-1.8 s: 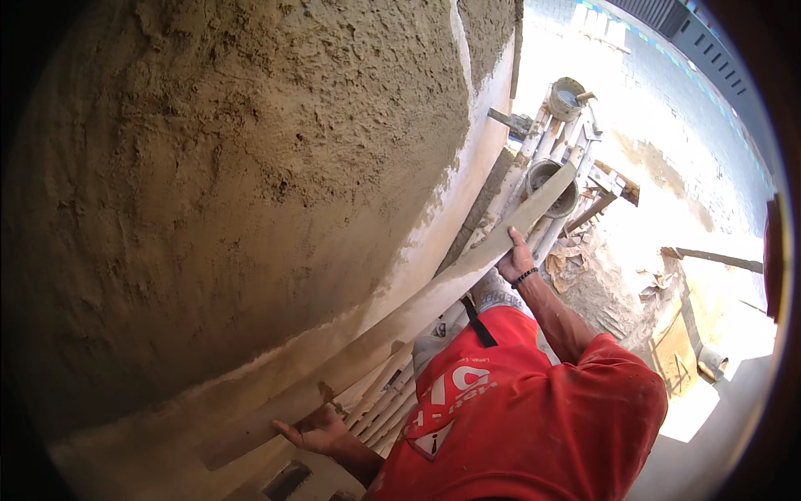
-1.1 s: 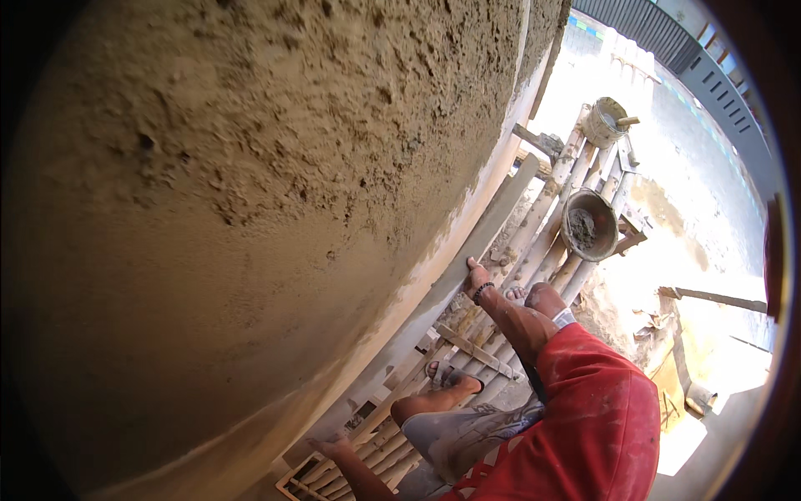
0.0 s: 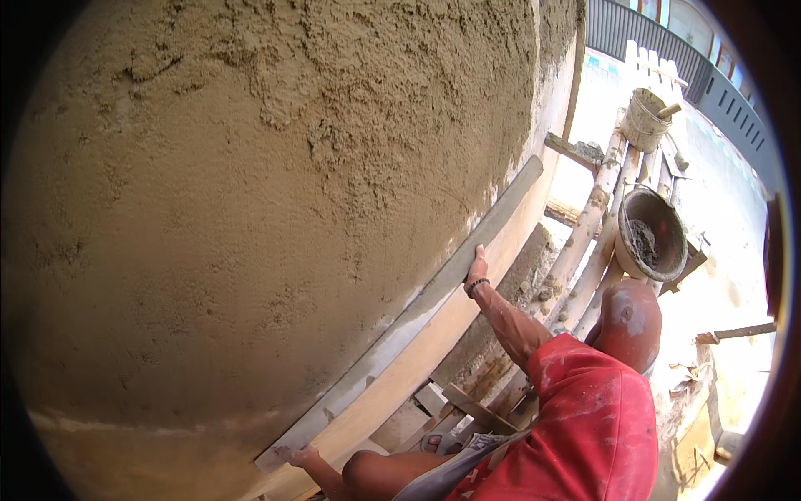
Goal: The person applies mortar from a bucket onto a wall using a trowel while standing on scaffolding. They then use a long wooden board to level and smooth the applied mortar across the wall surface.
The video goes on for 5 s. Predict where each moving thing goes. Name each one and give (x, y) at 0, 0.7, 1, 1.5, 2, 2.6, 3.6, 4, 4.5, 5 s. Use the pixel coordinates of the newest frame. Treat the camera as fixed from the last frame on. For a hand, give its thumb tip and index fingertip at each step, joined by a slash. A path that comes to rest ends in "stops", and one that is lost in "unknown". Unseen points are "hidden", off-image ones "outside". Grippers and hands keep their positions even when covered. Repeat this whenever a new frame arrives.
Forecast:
long wooden screed board: (414, 318) (432, 271) (412, 307) (441, 241) (429, 271) (440, 224) (422, 227) (418, 230) (400, 226) (381, 232)
left hand: (282, 441)/(276, 442) (296, 419)/(295, 422) (302, 436)/(278, 443) (292, 418)/(297, 408) (279, 430)/(281, 427) (293, 417)/(299, 405) (271, 427)/(275, 414) (261, 435)/(269, 425) (237, 449)/(241, 439) (230, 447)/(233, 435)
right hand: (476, 246)/(464, 250) (506, 178)/(492, 185) (479, 226)/(470, 231) (508, 142)/(498, 152) (490, 185)/(484, 194) (507, 118)/(500, 129) (501, 100)/(492, 112) (490, 118)/(485, 129) (485, 105)/(481, 117) (485, 79)/(479, 91)

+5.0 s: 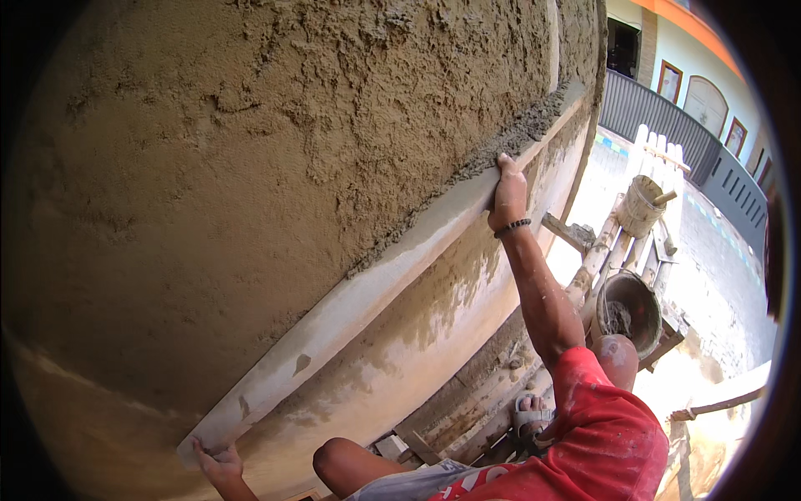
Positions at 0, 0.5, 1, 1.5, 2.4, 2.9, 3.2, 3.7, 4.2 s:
long wooden screed board: (382, 278) (384, 300) (366, 196) (362, 126) (467, 347) (380, 498) hidden hidden hidden
left hand: (188, 440)/(194, 429) (178, 453)/(184, 448) (159, 415)/(165, 398) (151, 381)/(158, 354) (195, 483)/(194, 472) unknown
right hand: (502, 157)/(495, 167) (455, 234)/(454, 238) (531, 53)/(521, 60) outside (586, 236)/(575, 241) (596, 322)/(575, 326) (621, 341)/(596, 336) (671, 301)/(646, 295) (705, 338)/(681, 347)

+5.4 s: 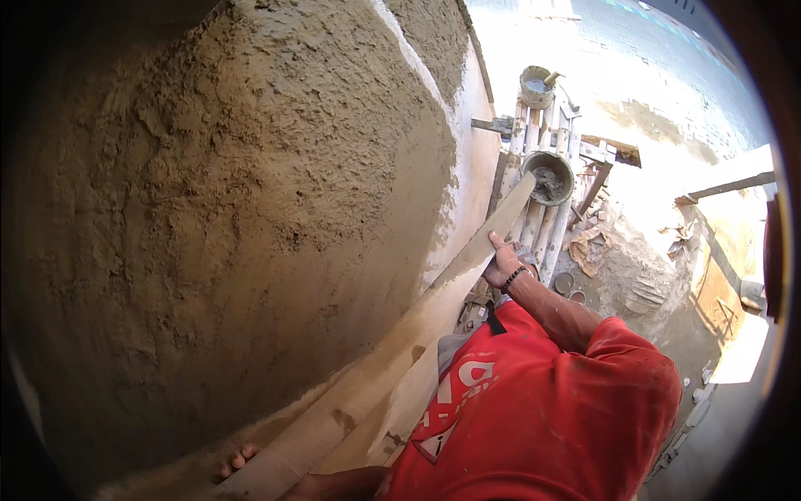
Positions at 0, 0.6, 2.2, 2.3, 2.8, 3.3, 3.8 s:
long wooden screed board: (425, 319) (438, 302) (444, 249) (444, 247) (445, 248) (443, 240) (448, 238)
left hand: outside/(218, 477) (360, 447)/(347, 454) (407, 351)/(406, 346) (408, 347)/(408, 342) (409, 349)/(409, 342) (408, 344)/(408, 337) (411, 342)/(410, 336)
right hand: (490, 231)/(475, 234) (472, 227)/(469, 232) (456, 185)/(460, 186) (456, 184)/(460, 185) (454, 186)/(457, 189) (452, 180)/(456, 182) (457, 175)/(460, 178)

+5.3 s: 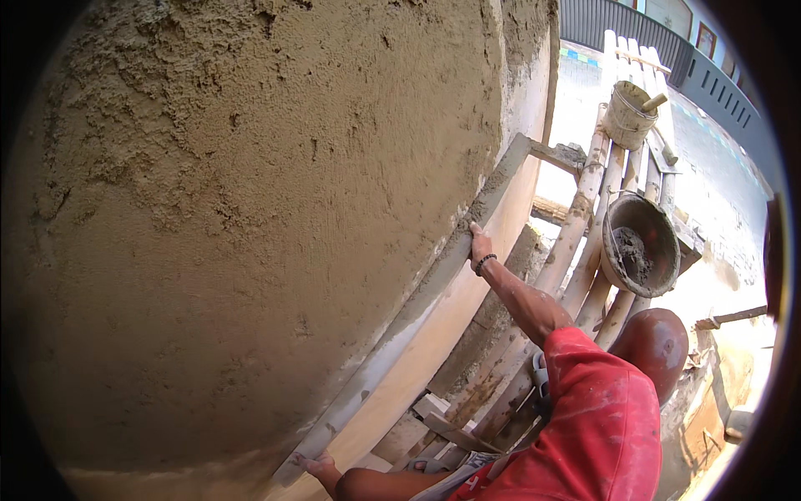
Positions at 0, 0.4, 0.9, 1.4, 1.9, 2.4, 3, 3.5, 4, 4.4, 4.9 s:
long wooden screed board: (411, 319) (409, 297) (385, 306) (376, 279) (409, 299) (412, 290) (423, 276) (412, 295) (421, 266) (407, 300) (428, 245)
left hand: (289, 455)/(293, 444) (289, 446)/(293, 434) (265, 467)/(268, 460) (259, 460)/(263, 453) (265, 453)/(269, 447) (266, 449)/(270, 443) (277, 455)/(284, 444) (265, 465)/(269, 461) (281, 449)/(287, 438) (267, 463)/(273, 455) (285, 439)/(292, 428)
right hand: (469, 223)/(464, 229) (477, 183)/(474, 191) (459, 157)/(458, 172) (422, 208)/(425, 206) (465, 217)/(463, 221) (480, 198)/(481, 206) (493, 158)/(485, 168) (479, 202)/(480, 209) (499, 137)/(488, 145) (470, 205)/(473, 212) (503, 118)/(494, 129)

